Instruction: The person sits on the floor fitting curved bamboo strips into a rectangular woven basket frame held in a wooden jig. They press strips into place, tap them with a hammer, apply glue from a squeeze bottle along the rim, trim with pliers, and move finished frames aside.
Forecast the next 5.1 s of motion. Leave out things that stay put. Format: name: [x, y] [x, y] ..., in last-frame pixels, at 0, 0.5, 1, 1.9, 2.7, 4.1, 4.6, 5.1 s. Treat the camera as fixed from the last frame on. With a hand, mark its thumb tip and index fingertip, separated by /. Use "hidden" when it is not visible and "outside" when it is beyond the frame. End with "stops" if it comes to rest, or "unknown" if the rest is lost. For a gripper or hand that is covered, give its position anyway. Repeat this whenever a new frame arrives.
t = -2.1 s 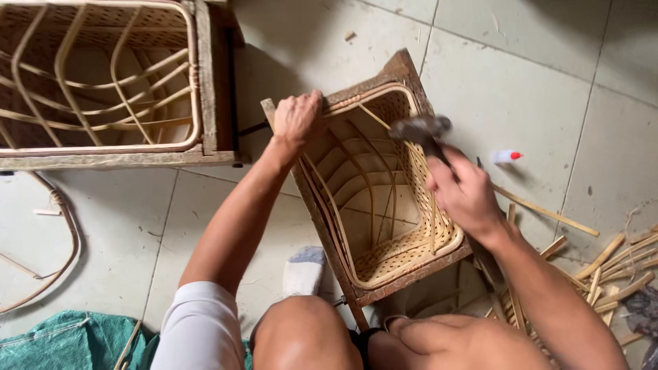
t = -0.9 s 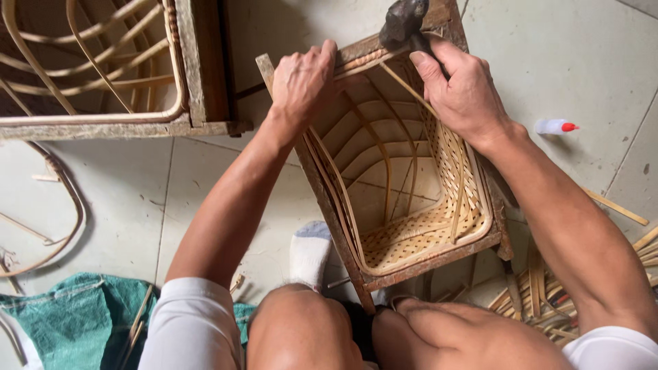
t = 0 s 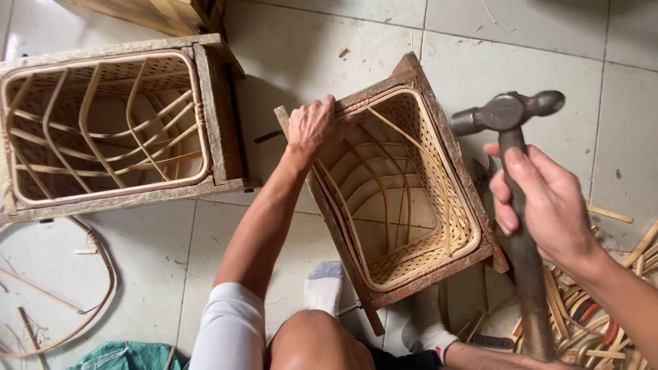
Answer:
woven basket frame in wooden jig: [391, 193] [409, 203] [401, 214] [371, 205] [358, 204] [360, 205] [361, 203] [352, 205]
ball-peen hammer: [519, 200] [377, 244] [332, 263] [581, 274] [519, 291] [481, 303] stops
red and black pliers: hidden hidden [455, 159] [455, 159] [455, 159] [455, 159] [470, 158] [554, 253]
left hand: [351, 123]/[323, 109] [332, 163]/[310, 157] [306, 194]/[286, 190] [282, 216]/[264, 219] [388, 303]/[406, 276] [449, 232]/[439, 231] [436, 233]/[440, 229] [466, 231]/[454, 230]
right hand: [514, 156]/[487, 154] [394, 192]/[375, 193] [360, 201]/[339, 208] [559, 221]/[552, 213] [490, 266]/[491, 256] [514, 250]/[527, 234] [462, 180]/[485, 151] [568, 296]/[547, 302]

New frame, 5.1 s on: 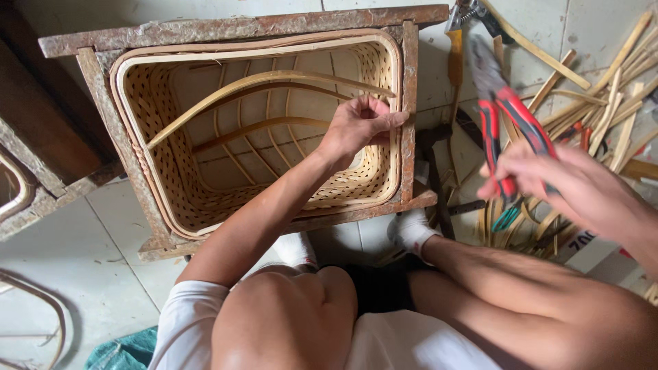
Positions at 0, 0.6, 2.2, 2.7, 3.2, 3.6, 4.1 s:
woven basket frame in wooden jig: [257, 132] [254, 129] hidden [249, 128] [265, 132] [281, 131] [286, 120]
red and black pliers: [501, 113] [375, 223] [574, 302] [454, 190] [455, 174] stops
long bamboo strip: [535, 49] [535, 49] [535, 49] [535, 49] [538, 34] [591, 4] hidden
right hand: [516, 162]/[494, 172] [372, 253]/[360, 214] [488, 261]/[481, 240] [441, 210]/[453, 201] [576, 47]/[554, 61] [481, 137]/[483, 112] [412, 169]/[383, 149]

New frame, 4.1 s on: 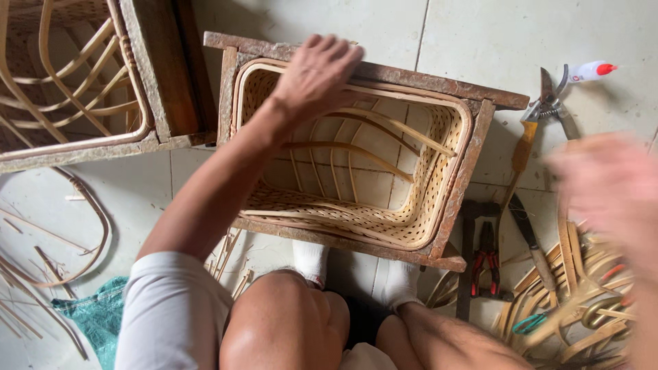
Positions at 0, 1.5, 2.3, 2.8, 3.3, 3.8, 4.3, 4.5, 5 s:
woven basket frame in wooden jig: [347, 154] [345, 152] [354, 153] [353, 148] [343, 129] [347, 137] [302, 154] [301, 151] [311, 151]
long bamboo strip: hidden [458, 149] [385, 151] [382, 143] [361, 125] [390, 147] [354, 147] stops
long bamboo strip: [565, 236] [565, 236] [565, 236] [565, 236] [565, 236] [565, 236] [565, 236] [568, 222] [510, 205]
left hand: [362, 98]/[352, 46] [292, 115]/[261, 76] [238, 161]/[213, 145] [239, 158]/[213, 142] [240, 147]/[210, 131] [242, 166]/[237, 134] [215, 173]/[212, 163] [209, 180]/[210, 172] [215, 193]/[195, 165]
right hand: [442, 235]/[423, 210] [416, 72]/[411, 86] [262, 112]/[261, 112] [254, 120]/[258, 118] [257, 126]/[241, 118] [266, 141]/[253, 138] [487, 147]/[495, 133] [566, 172]/[584, 168] [641, 112]/[610, 119]

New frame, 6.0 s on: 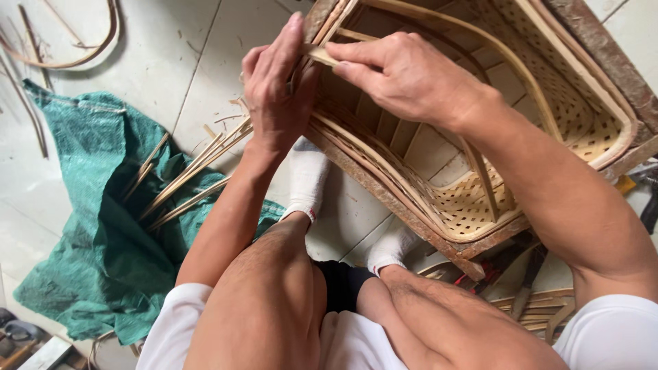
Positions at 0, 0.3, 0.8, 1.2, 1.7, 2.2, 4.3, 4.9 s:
woven basket frame in wooden jig: [463, 103] [466, 111] [424, 111] [386, 93] [431, 120] [427, 121] hidden [383, 103]
long bamboo strip: [458, 134] [472, 125] [384, 89] [445, 128] stops
short bamboo strip: hidden hidden hidden hidden [519, 252] [580, 316] [494, 223] [466, 247]
left hand: [313, 64]/[296, 23] [314, 65]/[325, 32] [281, 76]/[277, 20] [262, 92]/[237, 37] [356, 236]/[409, 192] [363, 221]/[397, 199] unknown
right hand: [341, 71]/[331, 47] [357, 74]/[347, 53] [358, 83]/[369, 83] unknown

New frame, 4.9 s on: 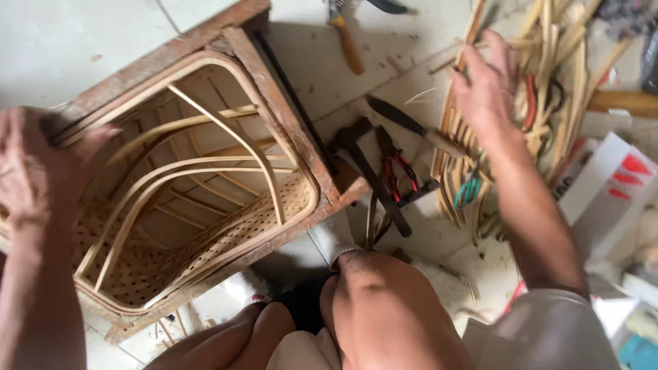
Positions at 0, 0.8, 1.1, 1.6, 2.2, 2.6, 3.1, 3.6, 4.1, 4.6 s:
woven basket frame in wooden jig: [180, 180] [180, 165] [180, 155] [185, 155] [184, 155] [180, 162] [162, 171] [171, 180] [155, 173] [162, 167]
short bamboo strip: [473, 57] [263, 154] [242, 167] [239, 163] [242, 160] [229, 144] [236, 163] [201, 152] stops
short bamboo strip: hidden hidden hidden hidden hidden hidden hidden hidden [449, 124] [479, 67]
left hand: [104, 138]/[66, 144] [147, 138]/[68, 100] [231, 248]/[218, 213] [244, 248]/[232, 231] [239, 247]/[230, 226] [246, 254]/[222, 217] [131, 115]/[134, 84] [139, 232]/[103, 203] [197, 285]/[181, 261] [216, 276]/[196, 250]
right hand: [448, 87]/[458, 55] [244, 273]/[217, 231] [199, 75]/[201, 93] [191, 83]/[177, 74] [192, 86]/[177, 67] [176, 99]/[158, 72] [177, 121]/[169, 100] [336, 103]/[332, 89] [457, 105]/[464, 107] [479, 80]/[482, 78]

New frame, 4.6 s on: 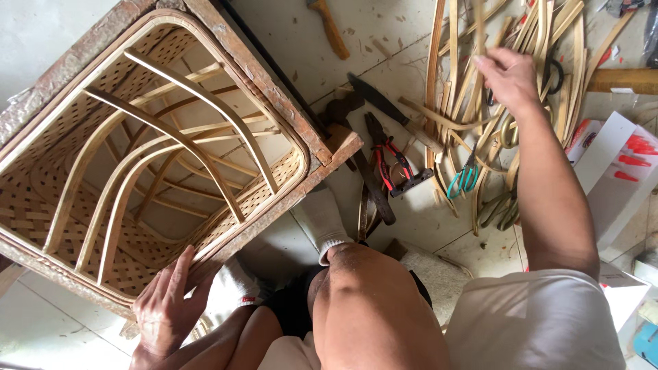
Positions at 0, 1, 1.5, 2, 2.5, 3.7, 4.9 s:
woven basket frame in wooden jig: [149, 159] [199, 133] [213, 119] [195, 134] [175, 151] [160, 151] [167, 147]
short bamboo strip: [479, 46] [273, 127] [223, 137] [206, 124] [200, 166] [160, 171] [160, 171]
curved bamboo strip: hidden hidden hidden hidden hidden [477, 80] [412, 90]
left hand: [210, 271]/[187, 244] [238, 242]/[217, 221] [241, 239]/[221, 218] unknown
right hand: [479, 59]/[482, 56] [155, 69]/[104, 24] [152, 94]/[128, 75] [129, 107]/[106, 85] [115, 146]/[93, 117] [487, 58]/[488, 59] [434, 97]/[442, 85]

